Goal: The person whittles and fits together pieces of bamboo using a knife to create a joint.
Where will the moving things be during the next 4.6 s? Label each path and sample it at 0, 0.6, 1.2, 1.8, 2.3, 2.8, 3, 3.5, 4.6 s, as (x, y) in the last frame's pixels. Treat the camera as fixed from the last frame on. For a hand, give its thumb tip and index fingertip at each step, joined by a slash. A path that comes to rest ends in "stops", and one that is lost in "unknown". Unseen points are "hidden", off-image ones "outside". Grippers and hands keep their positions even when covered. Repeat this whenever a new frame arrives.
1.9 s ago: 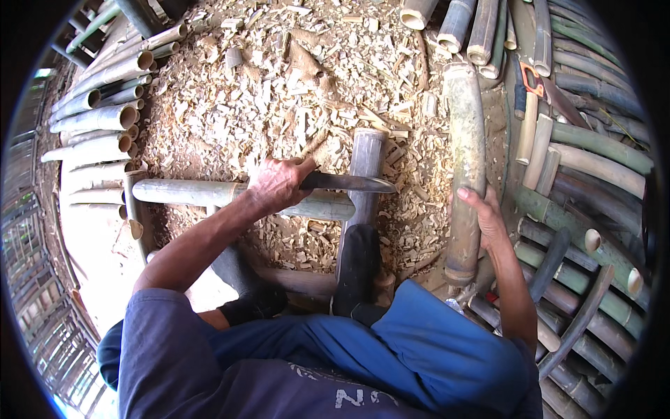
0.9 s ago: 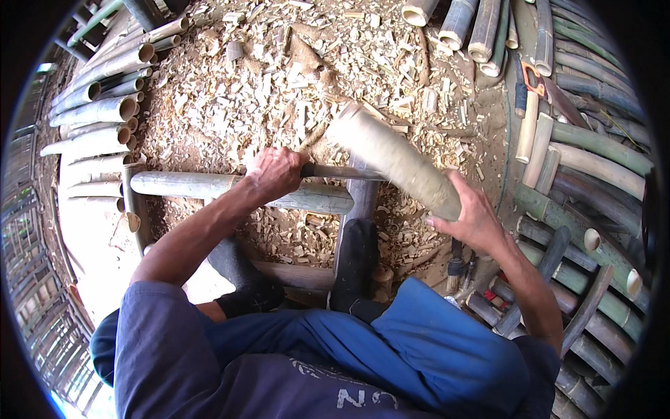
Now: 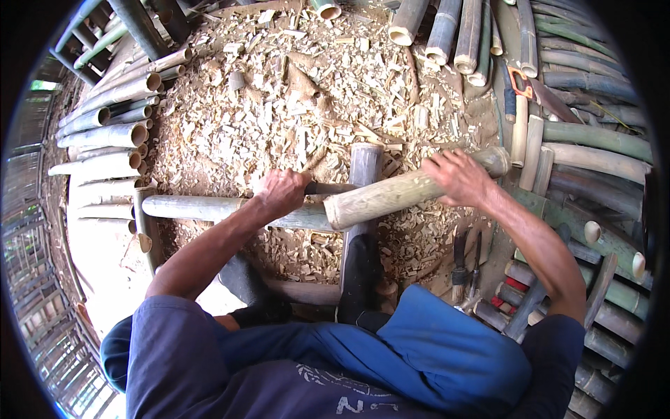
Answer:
knife with dark handle: (329, 189) (330, 187) (333, 186) (334, 185) (374, 233) (346, 143) (345, 144) (341, 146) (339, 149)
thick pale bamboo tube mallet: (414, 189) (412, 193) (408, 201) (386, 239) (463, 169) (454, 181) (453, 181) (497, 134) (521, 101)
left hand: (297, 185)/(301, 180) (299, 181)/(301, 180) (302, 181)/(300, 178) (302, 182)/(303, 173) (349, 247)/(341, 232) (329, 145)/(312, 143) (327, 145)/(312, 145) (320, 150)/(303, 150) (310, 152)/(298, 151)
right hand: (437, 192)/(428, 165) (429, 207)/(422, 180) (427, 207)/(418, 189) (419, 214)/(408, 192) (452, 190)/(463, 167) (448, 202)/(453, 179) (448, 205)/(454, 181) (485, 191)/(496, 139) (491, 118)/(506, 71)

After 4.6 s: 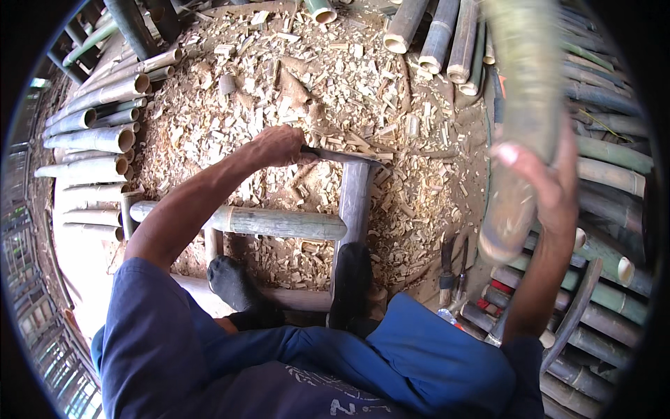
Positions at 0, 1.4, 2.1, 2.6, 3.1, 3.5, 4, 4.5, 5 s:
knife with dark handle: (335, 156) (354, 161) (331, 199) (329, 198) (329, 196) (326, 194) (326, 193) (305, 95) (343, 158)
thick pale bamboo tube mallet: (527, 131) (450, 189) (410, 218) (383, 251) (405, 206) (385, 236) (404, 200) (454, 179) (453, 183)
left hand: (306, 158)/(293, 157) (329, 159)/(319, 154) (296, 195)/(293, 196) (294, 192)/(292, 194) (293, 190)/(293, 188) (293, 187)/(293, 185) (298, 189)/(297, 183) (307, 124)/(305, 139) (321, 161)/(304, 158)
right hand: (498, 147)/(515, 98) (448, 201)/(442, 195) (432, 228)/(426, 195) (417, 236)/(406, 209) (422, 222)/(412, 195) (414, 230)/(404, 204) (419, 210)/(413, 185) (443, 202)/(457, 171) (446, 213)/(449, 181)

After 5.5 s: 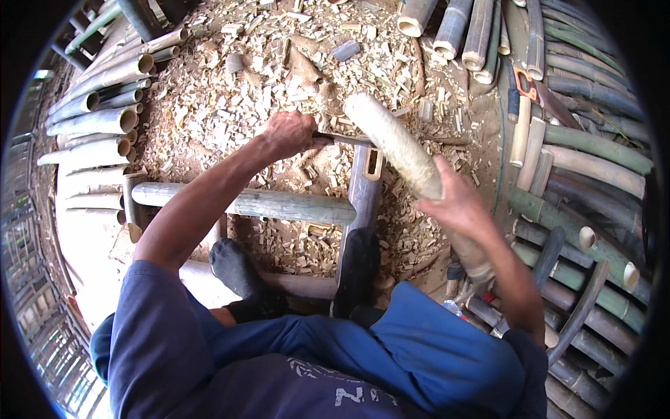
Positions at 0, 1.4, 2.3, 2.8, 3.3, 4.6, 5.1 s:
knife with dark handle: (343, 139) (348, 143) (339, 144) (348, 162) (325, 180) (324, 171) (308, 136)
thick pale bamboo tube mallet: (424, 183) (423, 159) (459, 158) (461, 160) (427, 170) (407, 181) (396, 192)
left hand: (328, 143)/(302, 138) (326, 144)/(314, 146) (323, 155)/(310, 154) (318, 158)/(312, 152) (288, 181)/(282, 178) (286, 166)/(284, 168) (298, 150)/(296, 151)
right hand: (421, 200)/(433, 166) (417, 183)/(428, 141) (460, 180)/(449, 168) (456, 172)/(447, 166) (423, 204)/(431, 166) (420, 198)/(413, 172) (423, 209)/(418, 167)

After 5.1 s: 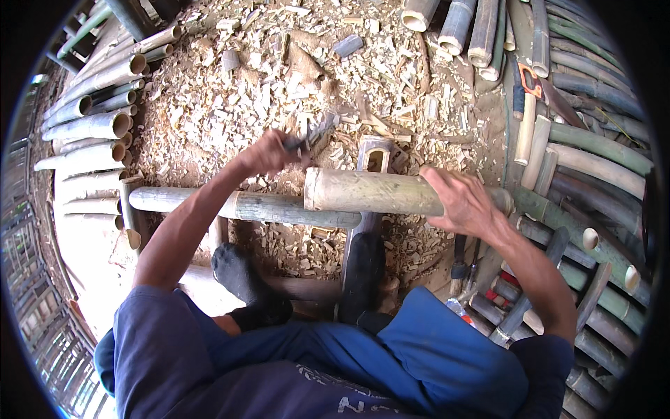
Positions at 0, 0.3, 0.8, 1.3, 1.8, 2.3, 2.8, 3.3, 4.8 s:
knife with dark handle: (312, 135) (347, 119) (341, 142) (339, 143) (335, 146) (355, 148) (360, 144) (358, 145) (346, 178)
thick pale bamboo tube mallet: (403, 195) (458, 158) (434, 165) (406, 180) (403, 175) (450, 170) (448, 188) (447, 181) (411, 222)
left hand: (301, 150)/(299, 151) (324, 134)/(307, 135) (316, 144)/(291, 141) (315, 144)/(293, 140) (310, 144)/(293, 147) (339, 158)/(319, 157) (342, 150)/(320, 143) (338, 147)/(318, 144) (309, 170)/(308, 169)
right hand: (431, 212)/(426, 169) (448, 193)/(464, 159) (423, 199)/(450, 150) (403, 193)/(427, 142) (394, 192)/(409, 139) (440, 179)/(456, 142) (440, 198)/(463, 152) (439, 192)/(461, 158) (435, 212)/(425, 186)

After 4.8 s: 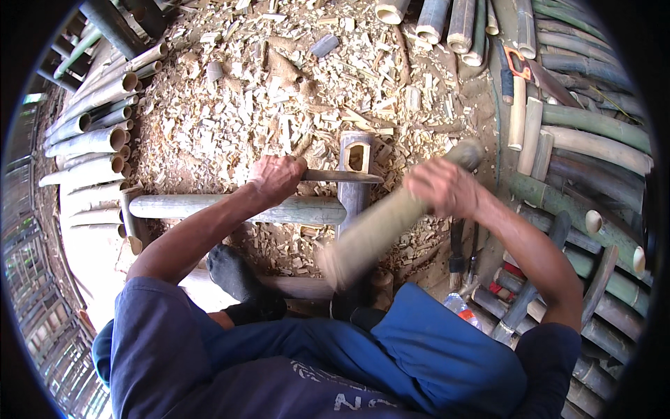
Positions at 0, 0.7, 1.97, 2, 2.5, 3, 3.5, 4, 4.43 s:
knife with dark handle: (332, 176) (313, 170) (343, 145) (343, 144) (347, 145) (333, 178) (336, 170) stops
thick pale bamboo tube mallet: (398, 215) (411, 177) (449, 184) (451, 176) (432, 205) (451, 183) (443, 210) (450, 204) (464, 184)
left hand: (295, 171)/(294, 170) (297, 168)/(295, 165) (324, 150)/(305, 152) (325, 151)/(306, 151) (324, 148)/(312, 149) (309, 182)/(300, 174) (300, 168)/(298, 166) stops
right hand: (423, 203)/(408, 176) (424, 193)/(414, 165) (436, 206)/(454, 175) (436, 208)/(455, 178) (428, 223)/(449, 193) (441, 215)/(458, 176) (466, 219)/(460, 182) (475, 215)/(467, 177) (479, 203)/(473, 167)

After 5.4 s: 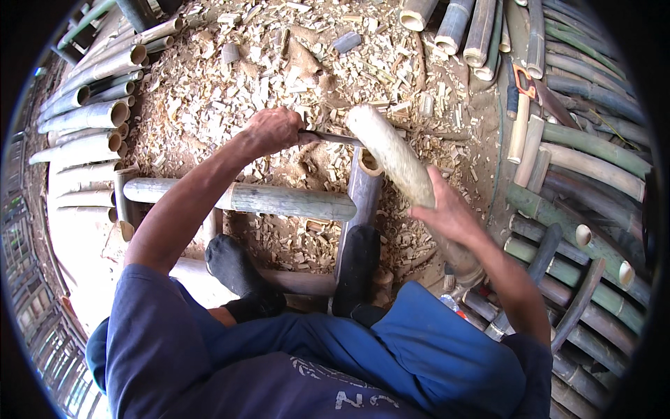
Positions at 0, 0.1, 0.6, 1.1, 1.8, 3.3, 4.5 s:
knife with dark handle: (332, 137) (333, 138) (334, 140) (329, 147) (301, 169) (337, 123) (314, 163)
thick pale bamboo tube mallet: (419, 189) (422, 179) (420, 143) (421, 145) (384, 167) (437, 124) (377, 155)
left hand: (316, 140)/(291, 137) (314, 139)/(289, 137) (308, 138)/(292, 138) (308, 150)/(300, 145) (286, 164)/(284, 161) (313, 134)/(301, 133) (296, 165)/(303, 145)
right hand: (416, 207)/(427, 172) (414, 195)/(427, 158) (403, 161)/(419, 122) (414, 173)/(421, 134) (403, 203)/(408, 150) (425, 152)/(441, 121) (404, 193)/(404, 144)

